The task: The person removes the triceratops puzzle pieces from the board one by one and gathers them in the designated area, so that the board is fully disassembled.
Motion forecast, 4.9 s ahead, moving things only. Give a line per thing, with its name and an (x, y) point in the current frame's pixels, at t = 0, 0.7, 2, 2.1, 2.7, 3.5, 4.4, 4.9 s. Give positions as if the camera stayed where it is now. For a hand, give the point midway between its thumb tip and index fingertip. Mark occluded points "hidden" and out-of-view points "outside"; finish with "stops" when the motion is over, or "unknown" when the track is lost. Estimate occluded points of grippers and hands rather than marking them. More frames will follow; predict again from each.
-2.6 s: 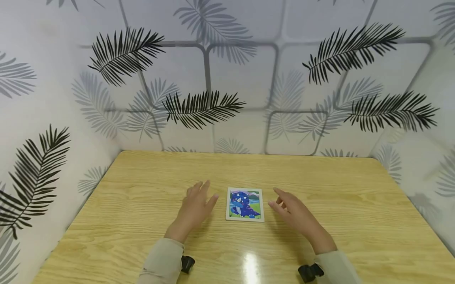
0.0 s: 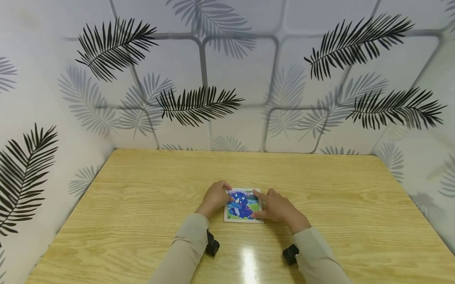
blue and lavender corner puzzle piece: (234, 196) (234, 195) (201, 193) (198, 192) (193, 194) stops
left hand: (233, 190) (232, 187) (201, 185) (199, 185) (193, 186) (198, 184) (233, 186) (237, 190)

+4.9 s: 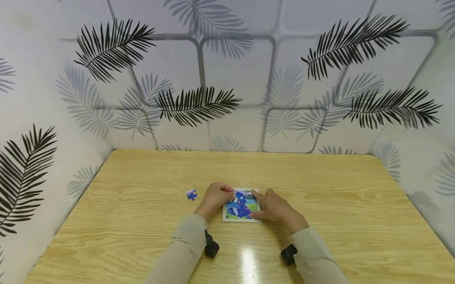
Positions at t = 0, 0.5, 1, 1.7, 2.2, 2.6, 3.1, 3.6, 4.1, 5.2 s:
blue dinosaur head puzzle piece: (241, 196) (241, 196) (241, 195) (241, 194) (233, 191) (218, 191) (207, 193) stops
left hand: (235, 190) (236, 192) (236, 192) (236, 190) (229, 188) (215, 187) (205, 188) (203, 188) (204, 187) (242, 188)

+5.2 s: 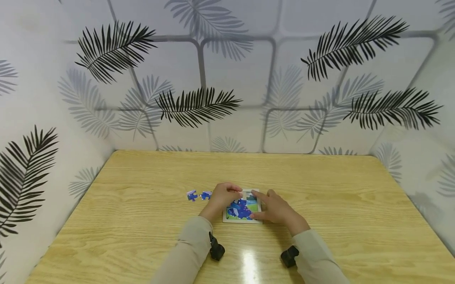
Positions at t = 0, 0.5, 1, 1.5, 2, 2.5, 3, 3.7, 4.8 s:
gray and teal landscape puzzle piece: (250, 197) (250, 197) (250, 197) (252, 196) (251, 196) (252, 196) (252, 195) (251, 195) (211, 195)
left hand: (242, 189) (246, 192) (248, 194) (249, 194) (249, 193) (248, 192) (249, 189) (248, 189) (210, 191)

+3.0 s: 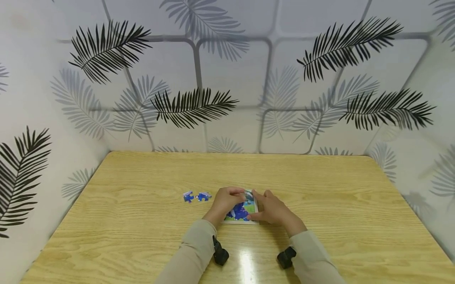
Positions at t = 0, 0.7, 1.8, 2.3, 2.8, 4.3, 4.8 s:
gray and teal landscape puzzle piece: (249, 196) (248, 196) (207, 197) (187, 208) (181, 213) stops
left hand: (246, 190) (245, 189) (207, 192) (187, 204) (181, 207) (190, 199) (214, 196)

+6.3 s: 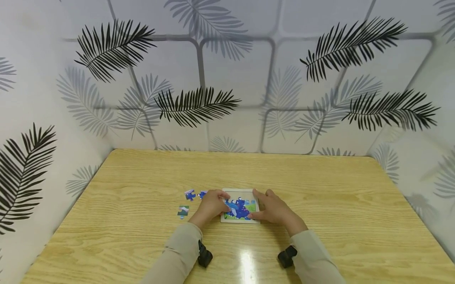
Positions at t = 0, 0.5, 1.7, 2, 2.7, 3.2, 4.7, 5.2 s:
light blue puzzle piece: (232, 205) (232, 205) (231, 205) (231, 205) (216, 206) (199, 210) hidden (199, 211)
left hand: (231, 200) (231, 200) (229, 198) (227, 197) (214, 197) (199, 200) (225, 194) (240, 197)

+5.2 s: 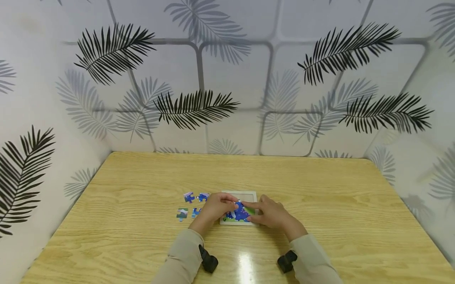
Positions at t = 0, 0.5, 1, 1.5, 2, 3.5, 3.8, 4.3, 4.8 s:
dark blue dinosaur body puzzle piece: (240, 207) (240, 207) (239, 207) (239, 207) (239, 206) (218, 211) (211, 211) stops
left hand: (239, 199) (238, 203) (238, 204) (237, 201) (236, 198) (217, 201) (212, 202) stops

